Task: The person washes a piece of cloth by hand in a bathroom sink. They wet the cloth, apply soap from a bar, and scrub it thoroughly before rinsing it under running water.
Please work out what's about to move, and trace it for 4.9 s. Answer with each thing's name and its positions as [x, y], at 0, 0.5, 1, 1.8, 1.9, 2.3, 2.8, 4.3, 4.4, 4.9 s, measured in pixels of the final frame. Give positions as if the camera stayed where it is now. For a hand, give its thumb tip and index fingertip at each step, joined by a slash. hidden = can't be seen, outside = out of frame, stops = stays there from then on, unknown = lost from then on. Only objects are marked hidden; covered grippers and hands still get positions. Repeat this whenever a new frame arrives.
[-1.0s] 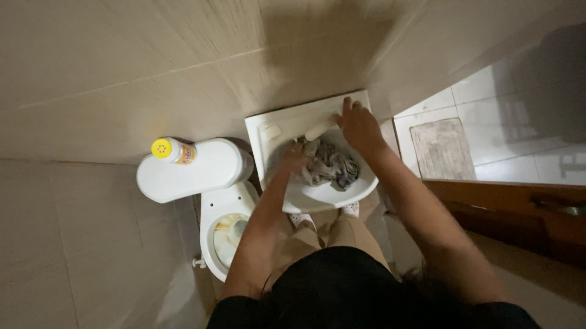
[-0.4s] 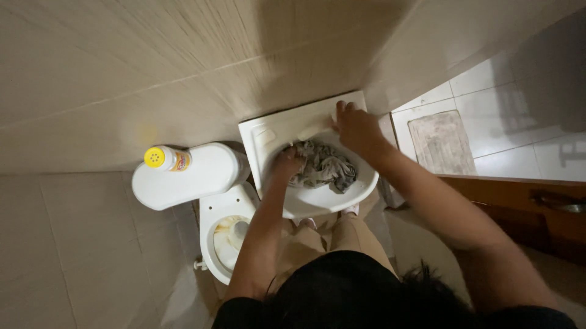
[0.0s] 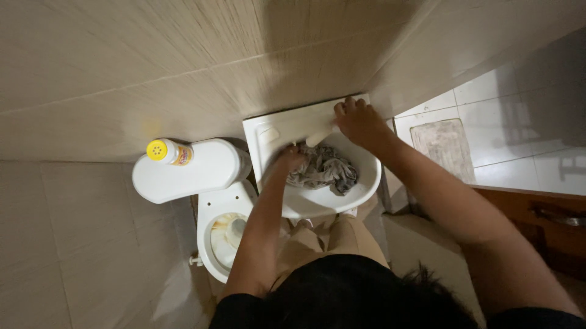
grey wet cloth: [325, 168] [327, 173] [330, 170] [315, 161] [313, 163] [318, 160] [312, 160] [305, 163] [309, 165] [309, 156]
left hand: [306, 157]/[300, 152] [308, 160]/[303, 150] [311, 154]/[306, 156] [304, 177]/[298, 165] [304, 177]/[296, 165] [306, 153]/[300, 158] [301, 163]/[292, 154] [289, 156]/[290, 160] [295, 146]/[295, 152] [311, 164]/[295, 151]
right hand: [340, 115]/[347, 107] [347, 129]/[346, 117] [346, 126]/[342, 124] [299, 162]/[300, 161] [299, 162]/[303, 165] [320, 156]/[318, 145] [301, 166]/[300, 159] [322, 140]/[316, 142] [317, 149]/[310, 156] [315, 157]/[322, 147]

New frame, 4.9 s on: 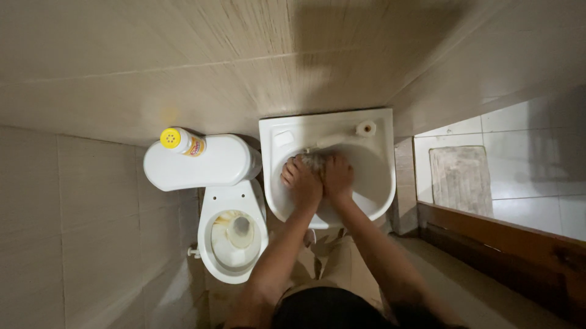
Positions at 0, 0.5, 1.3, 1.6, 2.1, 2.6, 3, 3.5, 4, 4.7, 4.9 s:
grey wet cloth: [314, 165] [320, 175] [313, 162] [319, 169] [328, 164] [316, 183] [321, 171] [320, 179] [313, 185] stops
left hand: [315, 174]/[301, 159] [308, 166]/[307, 178] [317, 172]/[303, 162] [310, 170]/[309, 162] [315, 166]/[315, 161] [314, 158]/[312, 160] [330, 167]/[316, 152] [316, 163]/[315, 171] [319, 199]/[321, 159] [306, 164]/[290, 162] [304, 170]/[294, 168]
right hand: [320, 167]/[329, 159] [329, 154]/[326, 162] [317, 174]/[321, 164] [324, 169]/[325, 167] [325, 182]/[331, 165] [315, 186]/[317, 171] [336, 163]/[325, 166] [320, 160]/[322, 170] [317, 186]/[314, 172] [372, 141]/[382, 129] [357, 134]/[366, 117]

